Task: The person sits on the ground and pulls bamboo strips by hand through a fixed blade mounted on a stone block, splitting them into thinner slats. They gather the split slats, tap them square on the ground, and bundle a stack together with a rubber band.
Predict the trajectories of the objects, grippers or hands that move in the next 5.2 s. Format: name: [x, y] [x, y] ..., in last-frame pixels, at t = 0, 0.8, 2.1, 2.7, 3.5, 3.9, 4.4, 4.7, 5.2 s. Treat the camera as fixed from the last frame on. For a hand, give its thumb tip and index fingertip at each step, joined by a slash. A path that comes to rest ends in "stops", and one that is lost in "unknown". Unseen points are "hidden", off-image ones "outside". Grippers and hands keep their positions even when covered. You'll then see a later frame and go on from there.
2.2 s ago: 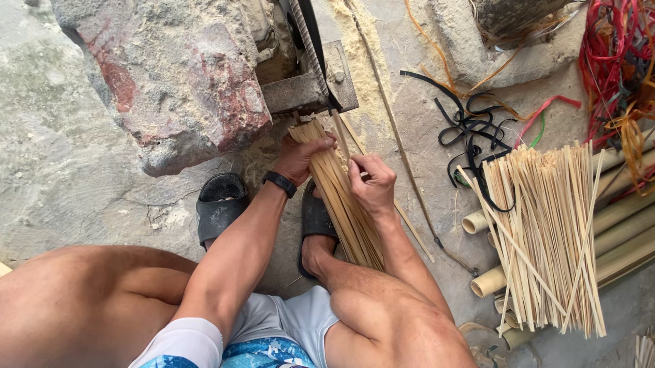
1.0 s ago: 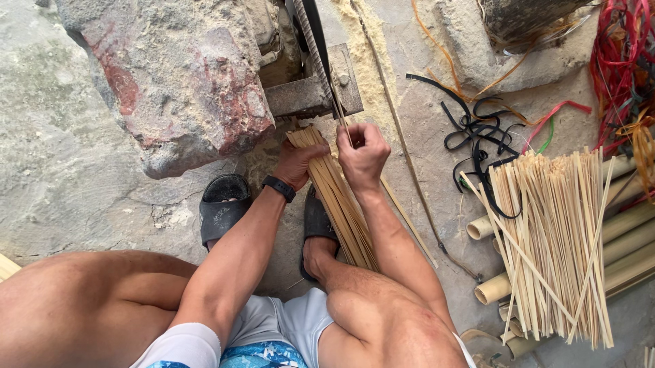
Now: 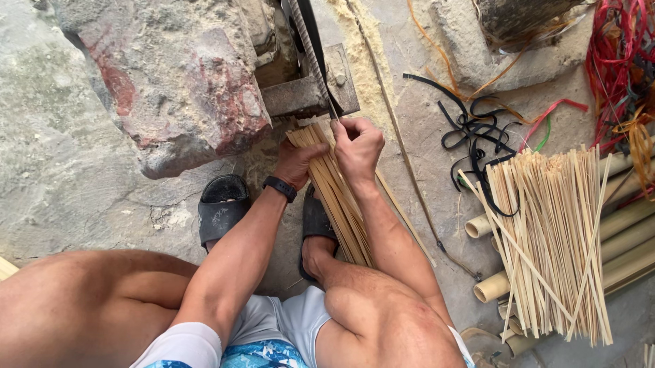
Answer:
thin bamboo strip: hidden hidden hidden hidden hidden hidden [349, 143] [338, 123] hidden
right hand: [338, 123]/[339, 122] [359, 160]/[358, 159] [346, 143]/[346, 144] [339, 132]/[339, 133] [354, 155]/[356, 157] [356, 156]/[357, 155] [357, 170]/[359, 172] [343, 138]/[344, 142] [345, 178]/[345, 173]

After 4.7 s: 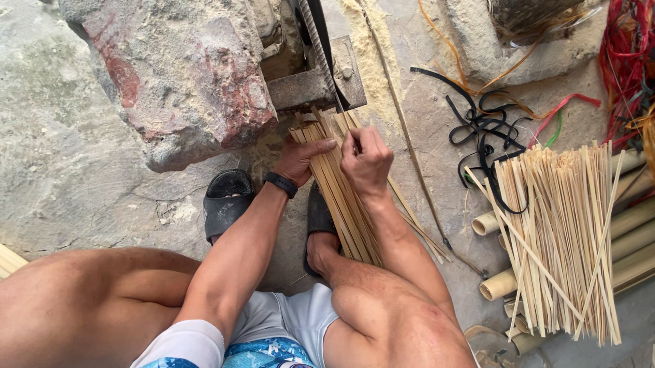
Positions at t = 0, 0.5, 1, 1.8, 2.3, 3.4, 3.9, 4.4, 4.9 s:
thin bamboo strip: hidden hidden hidden hidden hidden [385, 134] [349, 124] [339, 108] hidden
right hand: [350, 133]/[350, 136] [351, 173]/[351, 168] [346, 123]/[346, 124] [348, 127]/[348, 129] [351, 175]/[349, 172] [388, 157]/[386, 156] [356, 149]/[358, 148] [343, 121]/[346, 130] [357, 156]/[356, 155]

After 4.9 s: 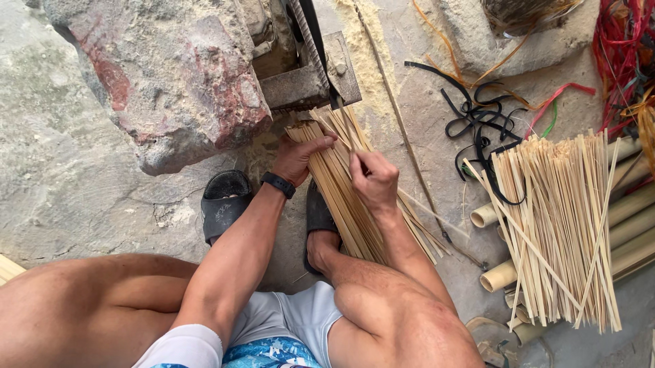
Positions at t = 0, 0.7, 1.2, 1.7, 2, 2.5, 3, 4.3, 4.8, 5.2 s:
right hand: [354, 153]/[353, 152] [350, 162]/[349, 158] [354, 135]/[354, 133] [340, 121]/[340, 120] [357, 154]/[367, 143] [341, 121]/[339, 116] [358, 156]/[359, 152] [340, 120]/[340, 120] [346, 158]/[348, 154] [357, 147]/[357, 139]

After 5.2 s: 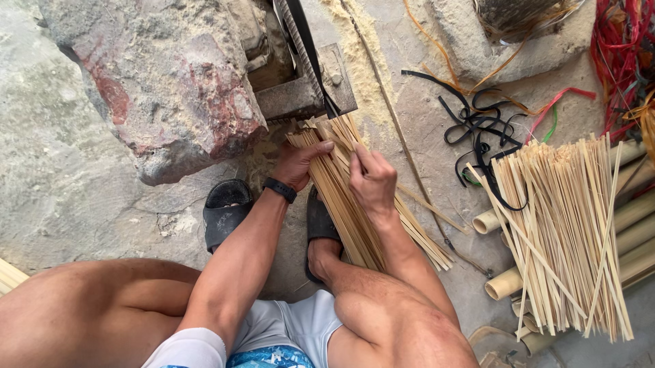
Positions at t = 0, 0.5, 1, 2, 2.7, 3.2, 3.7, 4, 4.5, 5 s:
right hand: [355, 154]/[355, 146] [352, 169]/[363, 158] [337, 128]/[338, 125] [347, 173]/[347, 170] [348, 173]/[348, 172] [354, 154]/[353, 149] [338, 131]/[337, 128] [351, 178]/[360, 164] [353, 155]/[352, 153] [347, 173]/[356, 163]

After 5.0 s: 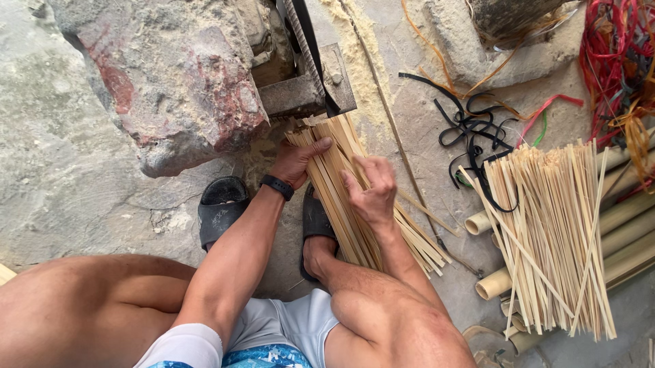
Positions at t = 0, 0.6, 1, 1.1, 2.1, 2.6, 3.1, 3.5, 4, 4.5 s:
right hand: [346, 172]/[355, 162] [338, 130]/[339, 130] [347, 151]/[347, 150] [339, 132]/[339, 131] [349, 165]/[358, 154] [335, 131]/[335, 132] [343, 140]/[343, 136] [353, 172]/[363, 161] [357, 159]/[356, 149] [363, 167]/[364, 165]

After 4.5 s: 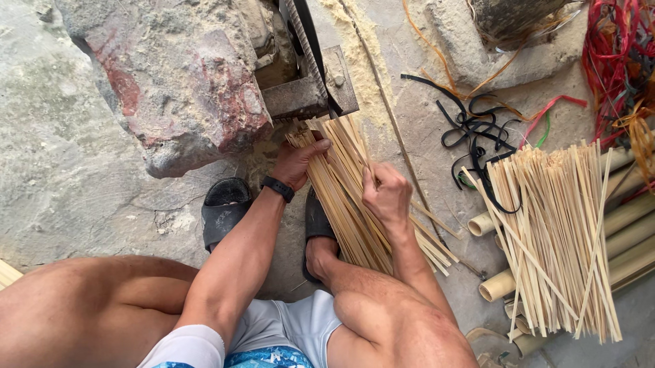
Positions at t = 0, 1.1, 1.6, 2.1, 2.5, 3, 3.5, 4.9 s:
right hand: [365, 168]/[367, 166] [351, 159]/[350, 154] [351, 173]/[359, 160] [338, 129]/[338, 132] [348, 172]/[350, 163] [347, 142]/[346, 145] [355, 164]/[356, 160] [338, 127]/[340, 134]

